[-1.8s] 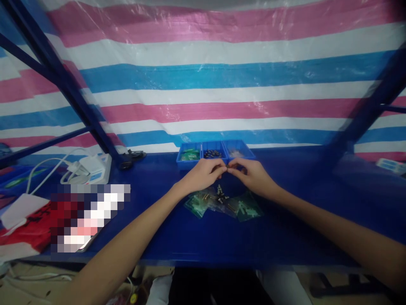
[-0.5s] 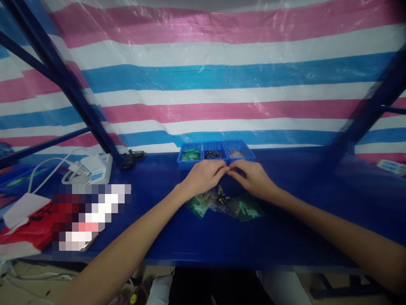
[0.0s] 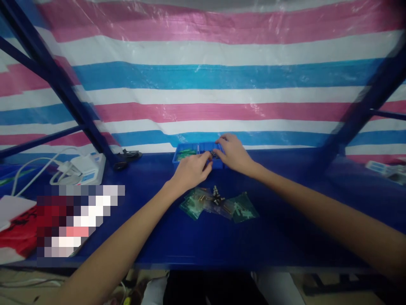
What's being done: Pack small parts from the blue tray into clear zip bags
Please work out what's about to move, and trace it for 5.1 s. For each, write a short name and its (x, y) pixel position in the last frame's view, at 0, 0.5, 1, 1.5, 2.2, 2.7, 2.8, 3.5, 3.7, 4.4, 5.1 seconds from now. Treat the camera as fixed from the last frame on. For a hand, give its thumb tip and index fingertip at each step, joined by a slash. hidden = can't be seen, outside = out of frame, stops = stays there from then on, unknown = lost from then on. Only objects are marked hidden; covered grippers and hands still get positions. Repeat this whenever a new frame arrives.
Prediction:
green zip bag of small parts: (242, 208) (244, 210) (243, 205) (236, 191) (233, 181) (232, 174) (232, 170) (226, 168) (225, 167) (225, 163) (225, 164)
left hand: (210, 163)/(210, 161) (216, 179)/(214, 178) (215, 179)/(214, 179) (221, 178)/(218, 181) (218, 176)/(226, 173) (222, 172)/(226, 169) (223, 169)/(223, 168) (226, 181)/(228, 161) (222, 176)/(226, 160) (222, 171)/(231, 156) (224, 171)/(237, 165)
right hand: (216, 148)/(215, 144) (231, 207)/(230, 194) (234, 201)/(237, 196) (230, 188)/(231, 185) (226, 174)/(232, 173) (227, 165)/(230, 170) (228, 161)/(229, 169) (227, 166)/(226, 158) (227, 167)/(225, 155) (224, 172)/(225, 178) (224, 168)/(223, 178)

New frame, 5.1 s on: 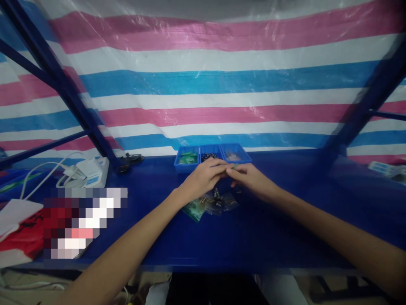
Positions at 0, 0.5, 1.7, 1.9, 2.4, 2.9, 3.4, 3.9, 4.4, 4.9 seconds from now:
green zip bag of small parts: (225, 166) (226, 166) (195, 152) (193, 157) (188, 157) stops
left hand: (224, 173)/(237, 167) (224, 167)/(229, 166) (199, 156)/(199, 144) (191, 157)/(194, 157) (215, 168)/(219, 167) (216, 177)/(220, 177) (219, 180)/(220, 178) (225, 181)/(221, 181) (225, 176)/(221, 175) (224, 176)/(225, 173)
right hand: (225, 171)/(224, 180) (227, 170)/(237, 176) (228, 170)/(228, 174) (232, 179)/(233, 181) (239, 183)/(231, 185) (235, 185)/(228, 189) (231, 177)/(227, 177) (225, 175)/(225, 174) (225, 179)/(223, 175) (225, 172)/(226, 173)

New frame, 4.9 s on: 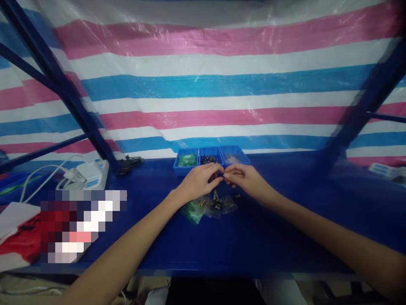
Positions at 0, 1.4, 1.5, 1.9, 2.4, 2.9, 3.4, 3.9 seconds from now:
left hand: (223, 179)/(224, 175) (223, 176)/(226, 174) (224, 176)/(226, 174) (223, 172)/(226, 174) (222, 172)/(226, 169) (224, 173)/(218, 182) (221, 178)/(222, 177) (221, 179)/(222, 178)
right hand: (224, 175)/(224, 175) (225, 177)/(226, 186) (225, 177)/(225, 186) (223, 179)/(222, 188) (226, 177)/(223, 182) (226, 175)/(226, 179) (226, 175)/(224, 176) (227, 177)/(224, 176)

